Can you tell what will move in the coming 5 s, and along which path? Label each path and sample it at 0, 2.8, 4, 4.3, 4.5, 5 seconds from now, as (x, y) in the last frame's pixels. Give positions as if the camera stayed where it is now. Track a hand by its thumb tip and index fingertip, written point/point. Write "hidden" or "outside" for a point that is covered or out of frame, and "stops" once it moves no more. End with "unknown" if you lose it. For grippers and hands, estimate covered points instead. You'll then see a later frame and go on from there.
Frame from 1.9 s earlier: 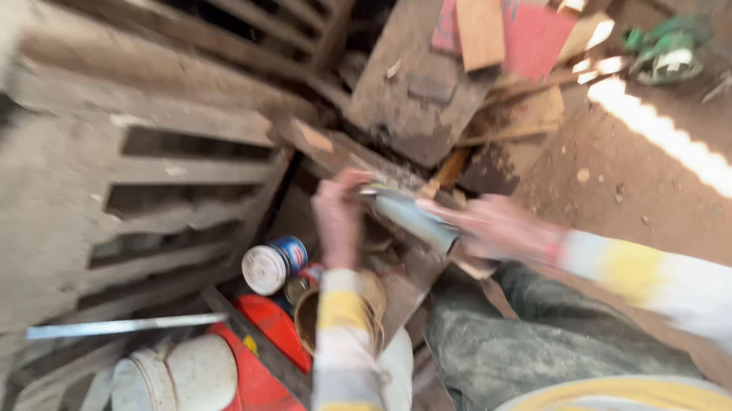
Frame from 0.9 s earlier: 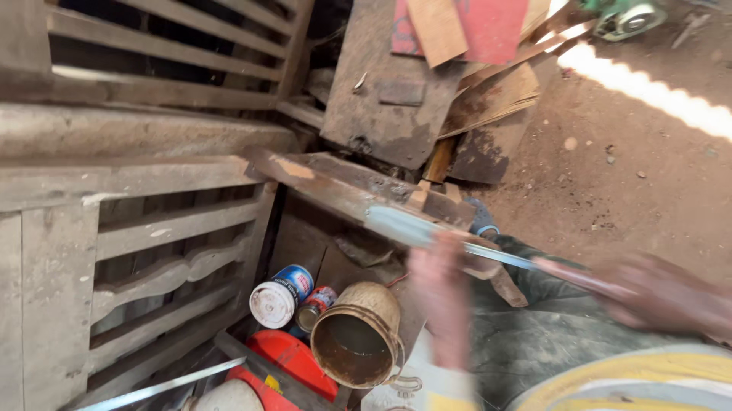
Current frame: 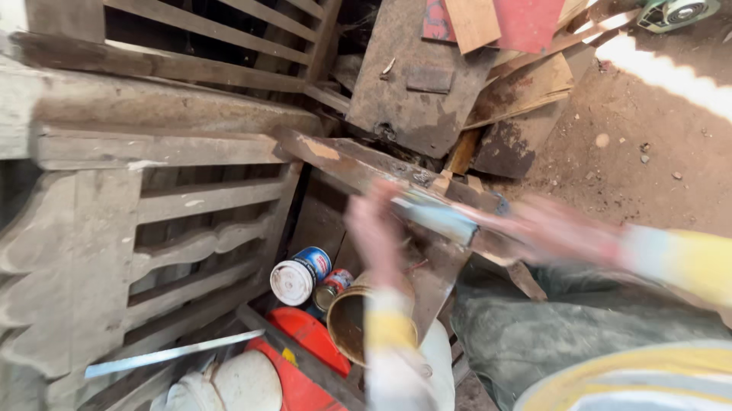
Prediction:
long yellow and silver metal blade: (463, 215) (421, 205) (424, 201) (517, 246) (495, 235) (583, 276)
left hand: (387, 202)/(399, 200) (362, 183)/(370, 178) (359, 185)/(369, 172) (436, 217)/(444, 216) (421, 219)/(431, 203) (486, 240)/(500, 228)
right hand: (527, 250)/(480, 219) (470, 222)/(427, 198) (475, 220)/(427, 191) (584, 282)/(559, 257) (564, 272)/(522, 235) (648, 305)/(607, 271)

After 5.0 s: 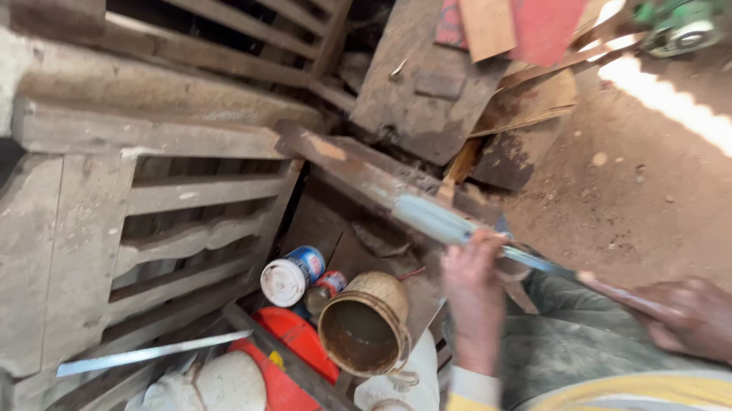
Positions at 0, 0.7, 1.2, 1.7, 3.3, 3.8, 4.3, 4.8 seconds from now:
long yellow and silver metal blade: (566, 274) (566, 262) (449, 213) (431, 188) (529, 250) (436, 193) (439, 200) (548, 252)
left hand: (477, 235)/(491, 224) (469, 232)/(479, 218) (376, 182)/(397, 190) (366, 165)/(373, 152) (447, 223)/(456, 206) (375, 169)/(378, 161) (382, 188)/(389, 170) (451, 225)/(469, 212)
right hand: (624, 304)/(588, 270) (620, 298)/(579, 259) (506, 240)/(472, 214) (462, 208)/(423, 180) (582, 281)/(542, 245) (476, 211)/(436, 187) (490, 221)/(449, 193) (603, 283)/(561, 249)

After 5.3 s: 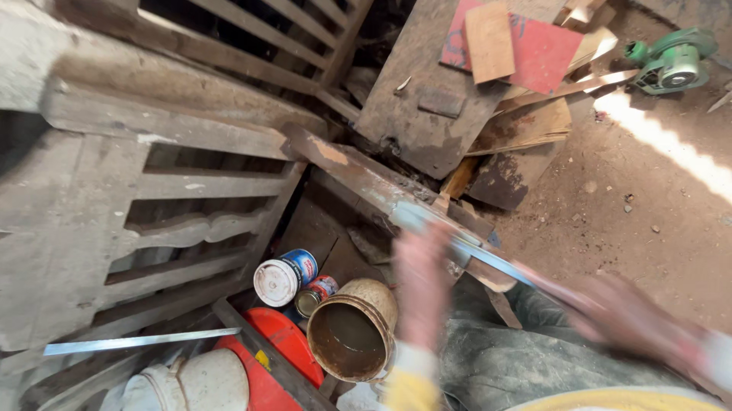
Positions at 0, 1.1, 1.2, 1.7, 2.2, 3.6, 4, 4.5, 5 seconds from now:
long yellow and silver metal blade: (517, 274) (418, 206) (432, 211) (431, 208) (542, 264) (411, 274) (394, 292) (368, 287) (370, 274)
left hand: (429, 228)/(451, 233) (360, 179)/(370, 167) (373, 185)/(385, 179) (371, 179)/(382, 171) (447, 225)/(460, 213) (268, 293)/(269, 293) (244, 309)/(260, 299) (273, 300)/(279, 285) (342, 253)/(339, 243)
right hand: (563, 309)/(532, 270) (461, 228)/(420, 198) (484, 237)/(443, 208) (479, 231)/(439, 200) (583, 294)/(538, 250) (470, 250)/(428, 255) (427, 292)/(389, 265) (414, 296)/(371, 269) (410, 303)/(348, 273)

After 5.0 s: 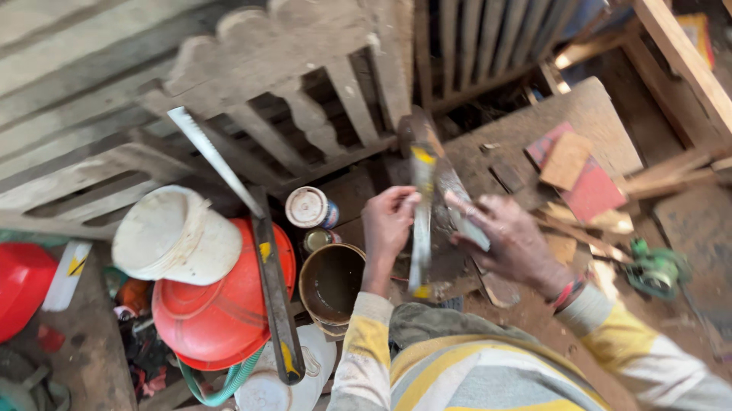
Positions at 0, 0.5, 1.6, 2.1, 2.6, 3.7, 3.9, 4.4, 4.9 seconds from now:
long yellow and silver metal blade: (422, 223) (474, 255) (499, 263) (495, 261) (479, 243) (520, 319) (486, 244) (499, 309) (502, 318)
left hand: (419, 195)/(416, 191) (530, 269)/(529, 264) (470, 240)/(470, 229) (463, 235)/(467, 227) (441, 215)/(450, 214) (471, 281)/(480, 264) (453, 205)/(448, 222) (465, 277)/(473, 273) (474, 281)/(477, 269)
right hand: (456, 243)/(446, 194) (524, 294)/(530, 234) (526, 303)/(517, 283) (523, 296)/(514, 277) (506, 275)/(495, 262) (549, 368)/(536, 352) (513, 277)/(502, 264) (525, 351)/(513, 333) (532, 371)/(518, 346)

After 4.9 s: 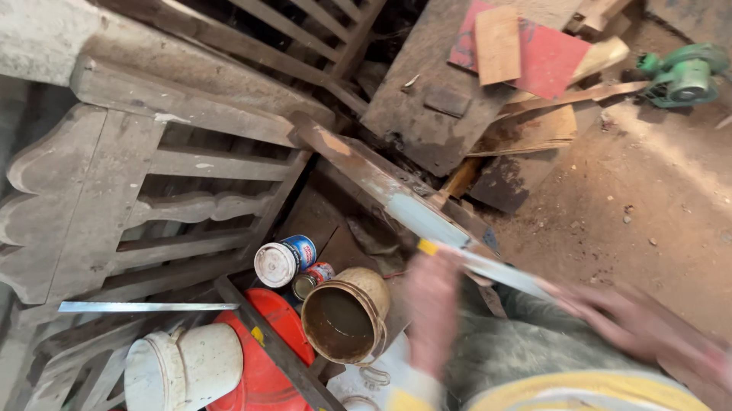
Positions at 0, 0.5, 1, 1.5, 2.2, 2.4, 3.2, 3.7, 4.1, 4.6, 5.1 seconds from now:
long yellow and silver metal blade: (509, 276) (415, 208) (426, 194) (452, 219) (348, 241) (332, 276) (256, 355) (306, 323) (306, 339) (305, 362) (306, 356)
left hand: (455, 261)/(451, 245) (363, 191)/(373, 199) (369, 184)/(377, 178) (401, 224)/(408, 214) (298, 246)/(303, 239) (260, 290)/(262, 274) (216, 389)/(223, 368) (281, 351)/(290, 357) (301, 355)/(300, 353) (307, 364)/(299, 360) (310, 349)/(297, 354)
right hand: (571, 313)/(547, 285) (457, 226)/(446, 213) (461, 210)/(448, 195) (518, 236)/(505, 225) (426, 267)/(400, 221) (392, 257)/(419, 295) (325, 331)/(334, 311) (344, 299)/(343, 290) (369, 268)/(376, 262) (298, 305)/(304, 312) (288, 319)/(302, 323)

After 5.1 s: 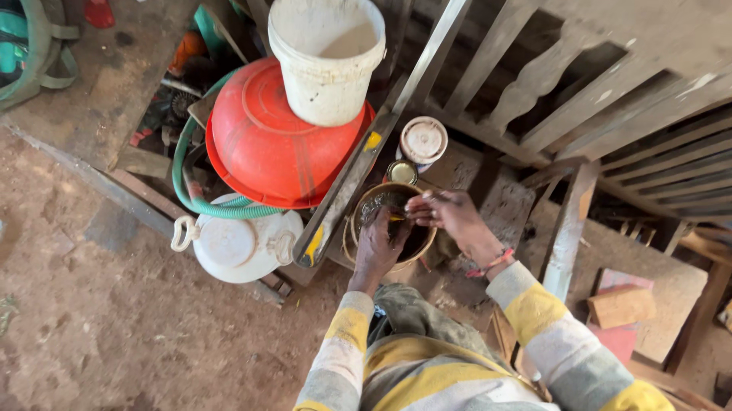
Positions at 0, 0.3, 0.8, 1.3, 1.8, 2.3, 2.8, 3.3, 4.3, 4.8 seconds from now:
long yellow and silver metal blade: (396, 219) (386, 213) (395, 209) (407, 211) (414, 210) (515, 177) (624, 245) (643, 325) (683, 390) (633, 384)
left hand: (406, 223)/(398, 209) (388, 211)/(385, 182) (394, 205)/(394, 195) (411, 218)/(413, 211) (416, 221)/(411, 217) (422, 214)/(420, 205) (533, 160)/(534, 154) (731, 289)/(721, 280) outside outside
right hand: (427, 193)/(413, 203) (416, 214)/(408, 214) (417, 203)/(412, 207) (417, 204)/(410, 208) (429, 207)/(426, 202) (626, 153)/(629, 145) (705, 300)/(687, 290) (598, 349)/(590, 350) (566, 353)/(565, 349) (567, 356)/(564, 353)

